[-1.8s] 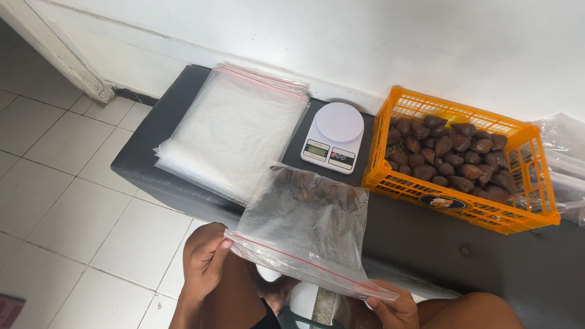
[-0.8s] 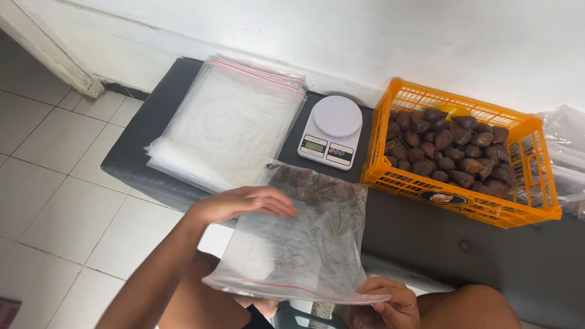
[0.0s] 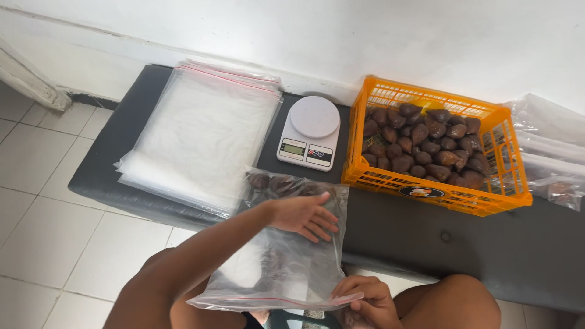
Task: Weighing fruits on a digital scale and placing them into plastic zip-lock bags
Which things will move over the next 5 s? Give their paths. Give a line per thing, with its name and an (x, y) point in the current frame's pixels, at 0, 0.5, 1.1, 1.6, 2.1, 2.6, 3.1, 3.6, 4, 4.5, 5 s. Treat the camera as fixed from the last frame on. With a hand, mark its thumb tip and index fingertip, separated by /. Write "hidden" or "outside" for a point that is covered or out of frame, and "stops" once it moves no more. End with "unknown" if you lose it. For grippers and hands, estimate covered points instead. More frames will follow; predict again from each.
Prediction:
clear zip-lock bag of salak fruit: (288, 247) (291, 248) (287, 239) (282, 248) (287, 236) (287, 233) (288, 234) (287, 241) stops
left hand: (327, 193)/(338, 223) (298, 181)/(322, 193) (229, 199)/(246, 195) (198, 290)/(205, 286) (208, 271)/(202, 257) (213, 273)/(212, 253) (207, 283)/(217, 281) (259, 305)/(268, 309) (282, 314)/(271, 311) (246, 302)/(241, 299) (239, 304)/(247, 298)
right hand: (352, 303)/(340, 304) (364, 304)/(348, 304) (370, 292)/(356, 292) (359, 304)/(345, 300) (362, 275)/(365, 258) (359, 281)/(358, 263) (362, 287)/(362, 287) (368, 303)/(362, 293) (297, 324)/(306, 287) (295, 316)/(301, 294) (321, 318)/(314, 301)

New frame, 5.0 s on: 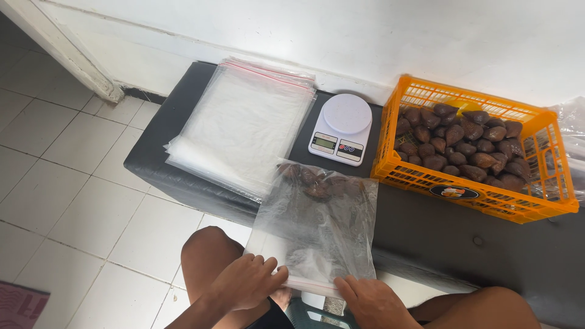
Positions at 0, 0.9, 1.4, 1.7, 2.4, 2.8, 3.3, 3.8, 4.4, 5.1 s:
clear zip-lock bag of salak fruit: (316, 225) (318, 224) (319, 220) (319, 221) (319, 216) (318, 216) (317, 211) (319, 211) (319, 208) (320, 201)
left hand: (267, 280)/(274, 275) (258, 276)/(264, 270) (286, 271)/(274, 257) (272, 266)/(279, 254) (301, 258)/(283, 253) (286, 264)/(272, 249) (308, 259)/(305, 250) (301, 251)/(305, 241) (304, 248)/(303, 244) (279, 230)/(285, 231)
right hand: (344, 301)/(338, 285) (359, 299)/(357, 296) (333, 283)/(334, 262) (323, 274)/(310, 263) (332, 270)/(319, 256) (318, 270)/(323, 261) (329, 258)/(322, 256) (312, 261)/(323, 249) (330, 253)/(319, 246) (334, 240)/(332, 238)

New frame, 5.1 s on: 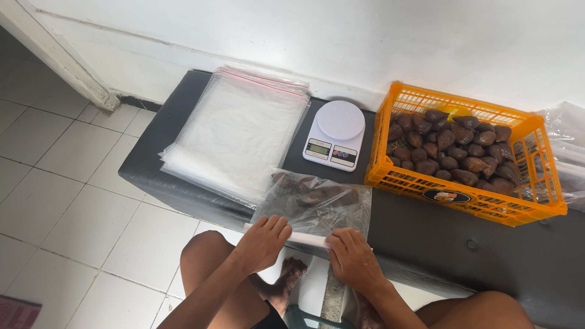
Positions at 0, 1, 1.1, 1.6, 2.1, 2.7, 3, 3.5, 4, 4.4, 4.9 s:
clear zip-lock bag of salak fruit: (315, 207) (319, 207) (319, 206) (318, 200) (317, 198) (319, 193) (317, 193) (320, 188) (322, 178) (330, 173) (510, 216)
left hand: (275, 236)/(281, 237) (279, 229)/(283, 229) (275, 225)/(282, 228) (301, 228)/(309, 215) (305, 220)/(310, 213) (311, 213)/(308, 205) (315, 210)/(305, 197) (310, 201)/(313, 190) (286, 183)/(287, 170) (300, 177)/(298, 165) (293, 185)/(283, 172)
right hand: (329, 245)/(328, 243) (336, 243)/(337, 240) (337, 239)/(336, 239) (344, 221)/(335, 217) (329, 229)/(331, 220) (330, 210)/(322, 207) (327, 208)/(318, 205) (318, 201)/(322, 195) (310, 187)/(319, 169) (326, 173)/(330, 172) (538, 251)/(523, 231)

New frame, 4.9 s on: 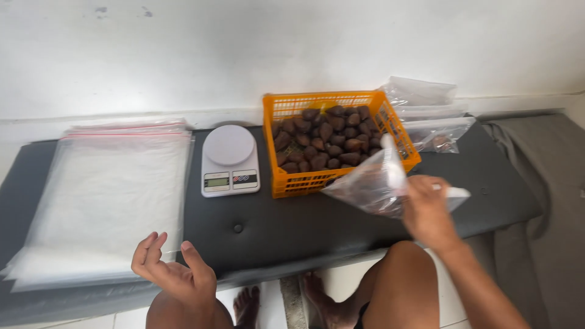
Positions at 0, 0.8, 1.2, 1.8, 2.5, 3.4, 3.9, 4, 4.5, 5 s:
clear zip-lock bag of salak fruit: (384, 185) (445, 133) (443, 132) (441, 132) (442, 128) (439, 146) stops
left hand: (183, 244)/(165, 236) (243, 220)/(230, 217) (256, 220)/(248, 216) (258, 220)/(256, 213) (265, 228)/(260, 219) (269, 221)/(268, 208) (250, 207)/(251, 196) (237, 201)/(234, 190) (199, 190)/(188, 190) (255, 165)/(251, 155)
right hand: (412, 203)/(398, 192) (441, 147)/(436, 143) (432, 140)/(432, 128) (420, 129)/(432, 123) (419, 121)/(431, 117) (460, 151)/(477, 147) (355, 134)/(364, 117) (329, 137)/(333, 122) (319, 143)/(321, 134) (312, 159)/(312, 148)

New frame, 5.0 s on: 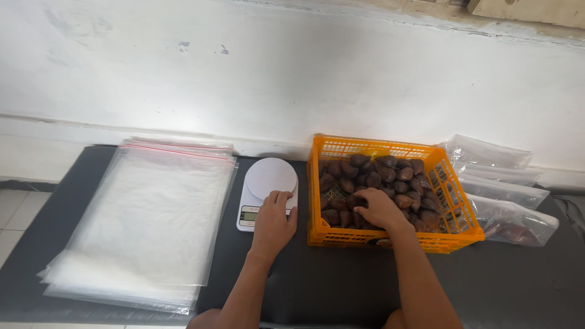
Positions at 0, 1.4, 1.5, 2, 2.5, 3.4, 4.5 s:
dark brown salak fruit: hidden (326, 211) (327, 213) (325, 214) (322, 216) (274, 187) (265, 178)
left hand: (295, 208)/(292, 197) (325, 222)/(325, 211) (326, 221)/(326, 212) (320, 217)/(321, 212) (318, 215)/(320, 212) (210, 183)/(222, 194) (240, 191)/(226, 181)
right hand: (354, 209)/(355, 195) (335, 208)/(325, 201) (334, 208)/(324, 201) (330, 210)/(321, 202) (327, 209)/(319, 202) (274, 198)/(279, 182) (358, 210)/(344, 187)

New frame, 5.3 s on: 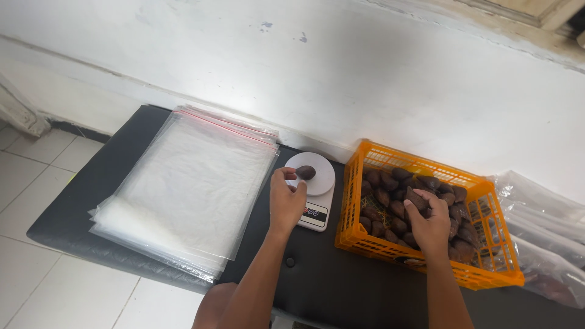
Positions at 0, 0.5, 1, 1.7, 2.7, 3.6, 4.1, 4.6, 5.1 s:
dark brown salak fruit: (416, 198) (329, 155) (323, 157) (315, 159) stops
elongated brown salak fruit: hidden hidden hidden hidden hidden hidden hidden (383, 184) (342, 195)
left hand: (300, 184)/(293, 173) (289, 171)/(283, 160) (292, 170)/(285, 159) (293, 172)/(287, 162) (289, 171)/(282, 161) (297, 161)/(302, 182) (298, 183)/(297, 178) (318, 191)/(317, 185) (331, 192)/(332, 188)
right hand: (408, 201)/(415, 192) (330, 161)/(329, 147) (325, 163)/(322, 153) (319, 163)/(317, 150) (305, 171)/(302, 162) (410, 190)/(413, 185) (374, 214)/(363, 200) (394, 192)/(395, 182) (351, 204)/(351, 188)

